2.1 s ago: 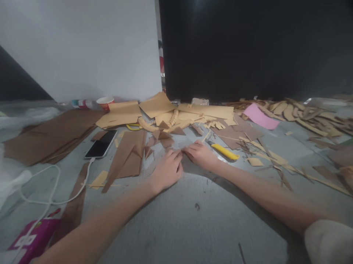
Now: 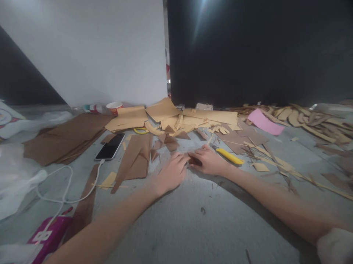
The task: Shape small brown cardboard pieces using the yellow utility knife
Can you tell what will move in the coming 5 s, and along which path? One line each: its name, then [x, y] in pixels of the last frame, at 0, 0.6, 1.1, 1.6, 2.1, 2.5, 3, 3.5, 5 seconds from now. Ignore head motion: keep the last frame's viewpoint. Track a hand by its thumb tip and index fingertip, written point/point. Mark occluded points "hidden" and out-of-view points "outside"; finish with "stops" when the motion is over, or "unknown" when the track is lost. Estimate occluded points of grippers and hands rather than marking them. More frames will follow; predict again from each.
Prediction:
right hand: [189, 165]/[190, 158] [193, 162]/[191, 162] [194, 160]/[191, 163] [191, 157]/[195, 161] [191, 157]/[195, 160] [190, 157]/[196, 158] [192, 157]/[197, 165] [193, 161]/[196, 167] [195, 160]/[204, 167]

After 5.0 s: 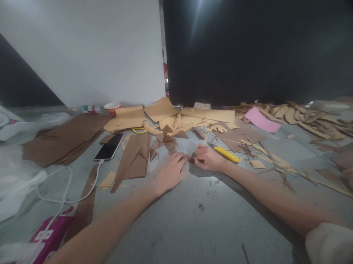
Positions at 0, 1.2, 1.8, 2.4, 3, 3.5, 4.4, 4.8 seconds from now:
right hand: [193, 159]/[202, 166] [190, 160]/[189, 162] [190, 160]/[189, 160] [191, 161]/[191, 163] [188, 158]/[194, 161] [189, 157]/[193, 160] [191, 162]/[194, 165] [194, 160]/[202, 167]

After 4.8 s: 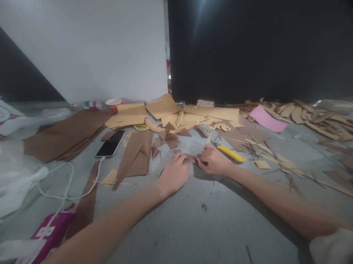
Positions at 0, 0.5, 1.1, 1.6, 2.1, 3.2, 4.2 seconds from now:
right hand: [196, 159]/[204, 166] [195, 161]/[204, 168] [196, 156]/[202, 163] [193, 161]/[202, 168] [194, 148]/[197, 154] [196, 159]/[197, 164] [195, 161]/[203, 167]

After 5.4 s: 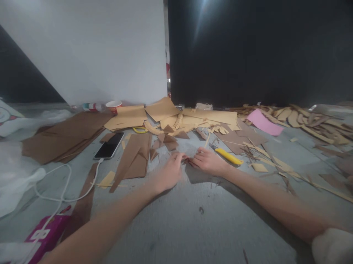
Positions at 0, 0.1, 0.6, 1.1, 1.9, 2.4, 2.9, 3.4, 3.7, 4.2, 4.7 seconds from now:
left hand: [178, 167]/[188, 158] [179, 166]/[188, 158] [186, 160]/[183, 167] [189, 162]/[183, 170] [186, 160]/[185, 167] [186, 159]/[187, 164] [183, 154]/[184, 158] [185, 157]/[184, 161] [187, 161]/[187, 165] [187, 160]/[186, 169] [188, 161]/[186, 169]
right hand: [191, 163]/[192, 164] [191, 162]/[191, 164] [190, 157]/[192, 162] [188, 160]/[196, 167] [187, 161]/[189, 158] [187, 160]/[187, 161] [188, 162]/[183, 161] [189, 157]/[190, 161] [187, 160]/[188, 166] [189, 158]/[193, 165] [189, 157]/[191, 164]

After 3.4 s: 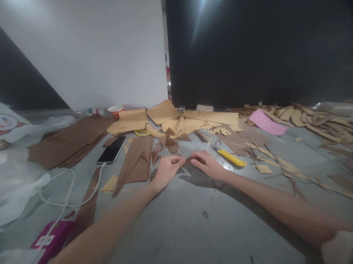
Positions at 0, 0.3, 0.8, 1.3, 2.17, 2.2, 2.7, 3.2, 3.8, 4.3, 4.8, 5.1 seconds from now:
left hand: [187, 159]/[187, 163] [190, 163]/[189, 168] [190, 163]/[189, 172] [190, 163]/[189, 172] [189, 166]/[189, 161] [190, 167]/[189, 159] [190, 166]/[188, 159] [190, 165]/[187, 157] [191, 167]/[188, 164] [190, 169]/[187, 156] [190, 164]/[186, 159] [189, 164]/[184, 160]
right hand: [191, 160]/[192, 163] [190, 163]/[191, 169] [191, 160]/[195, 167] [191, 160]/[193, 166] [193, 150]/[196, 155] [193, 150]/[196, 155] [194, 152]/[194, 154] [194, 153]/[194, 159] [196, 153]/[197, 159] [192, 159]/[195, 165] [192, 161]/[190, 161] [193, 162]/[189, 163]

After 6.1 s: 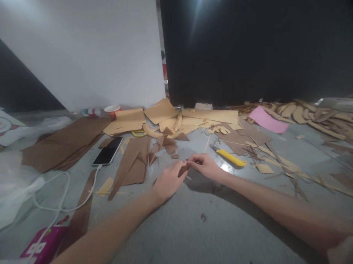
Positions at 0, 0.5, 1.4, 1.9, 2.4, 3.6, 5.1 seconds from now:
small folded brown cardboard strip: [184, 168] [183, 168] [183, 165] [182, 160] [182, 162] [183, 163] [186, 155]
left hand: [186, 171]/[186, 168] [185, 170]/[185, 166] [185, 168]/[186, 163] [182, 160]/[184, 153] [184, 163]/[188, 158] [184, 164]/[186, 157] [178, 161]/[179, 149]
right hand: [186, 162]/[188, 168] [186, 162]/[187, 165] [187, 161]/[188, 166] [192, 157]/[189, 160] [188, 161]/[188, 163] [190, 164]/[185, 164] [195, 150]/[195, 153]

